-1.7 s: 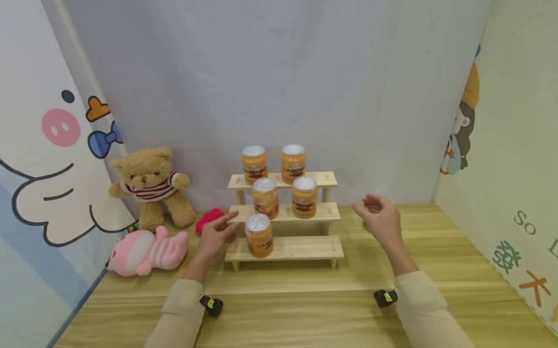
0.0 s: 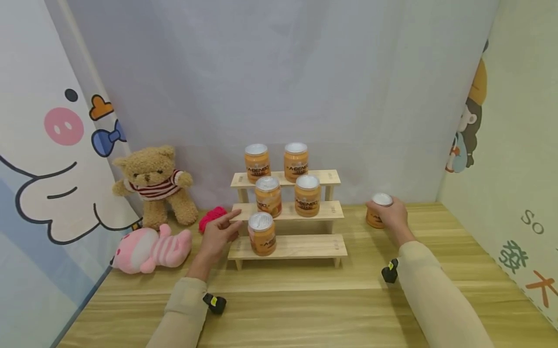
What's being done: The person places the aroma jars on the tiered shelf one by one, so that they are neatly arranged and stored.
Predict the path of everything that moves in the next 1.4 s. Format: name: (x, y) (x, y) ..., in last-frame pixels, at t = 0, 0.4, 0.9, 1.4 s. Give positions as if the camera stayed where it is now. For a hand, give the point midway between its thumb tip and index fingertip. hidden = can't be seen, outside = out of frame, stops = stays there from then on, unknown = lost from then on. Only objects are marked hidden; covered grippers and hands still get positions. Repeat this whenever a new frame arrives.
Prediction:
orange aroma jar with white lid: (378, 211) (379, 211) (372, 207) (352, 220)
right hand: (368, 198) (367, 197) (358, 194) (337, 207)

